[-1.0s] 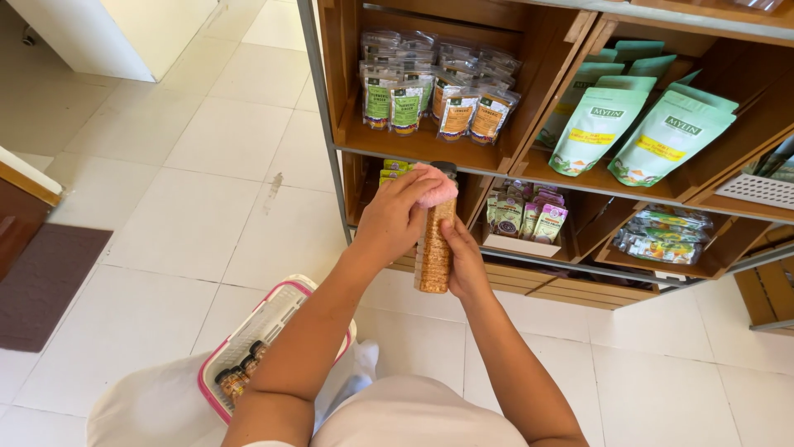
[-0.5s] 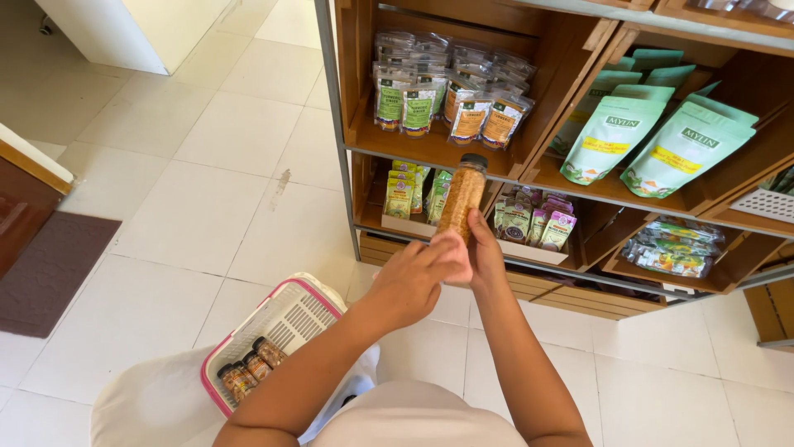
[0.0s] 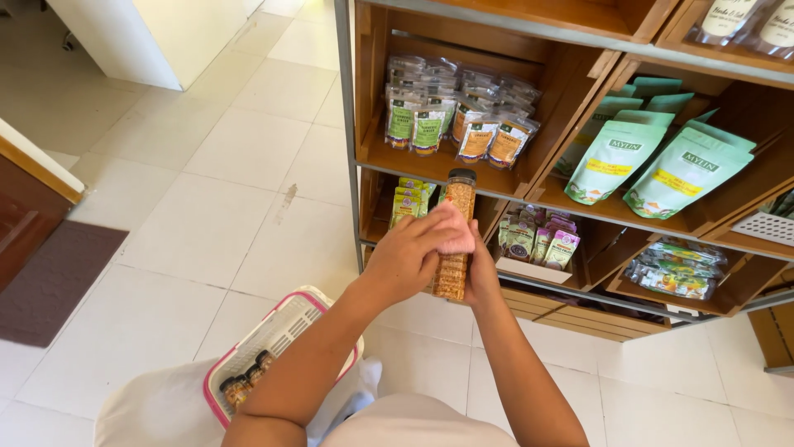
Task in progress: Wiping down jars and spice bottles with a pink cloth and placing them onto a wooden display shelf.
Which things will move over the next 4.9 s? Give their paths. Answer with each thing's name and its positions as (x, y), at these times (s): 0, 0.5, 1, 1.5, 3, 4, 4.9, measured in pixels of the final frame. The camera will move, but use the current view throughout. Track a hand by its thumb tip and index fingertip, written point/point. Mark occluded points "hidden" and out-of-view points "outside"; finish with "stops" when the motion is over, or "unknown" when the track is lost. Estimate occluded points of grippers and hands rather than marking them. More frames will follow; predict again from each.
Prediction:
tall spice bottle with black cap: (455, 236) (462, 229) (446, 234) (455, 224) (444, 174) outside outside
pink cloth: (452, 231) (459, 235) (443, 189) (432, 225) (371, 251) outside outside
left hand: (428, 251)/(462, 238) (435, 252)/(463, 242) (424, 219)/(448, 194) (410, 246)/(438, 231) (373, 229)/(383, 220) outside outside
right hand: (477, 224)/(451, 222) (483, 222)/(464, 218) (468, 215)/(455, 215) (474, 219)/(459, 211) (423, 189)/(472, 158) outside outside

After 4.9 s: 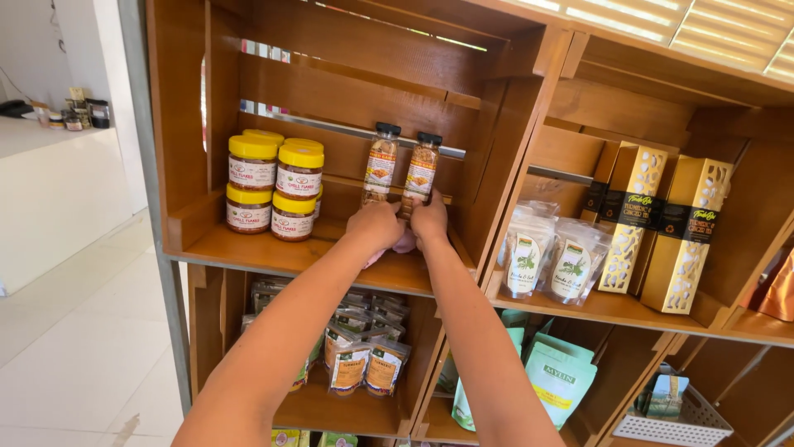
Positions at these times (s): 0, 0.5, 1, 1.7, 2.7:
tall spice bottle with black cap: (418, 184) (425, 179) (402, 224) (402, 224) hidden
pink cloth: (399, 242) (397, 237) (240, 421) outside outside
left hand: (398, 221)/(398, 207) (390, 215)/(389, 196) (213, 414)/(231, 391) outside outside
right hand: (415, 198)/(429, 188) (416, 209)/(444, 189) (253, 412)/(278, 369) outside outside

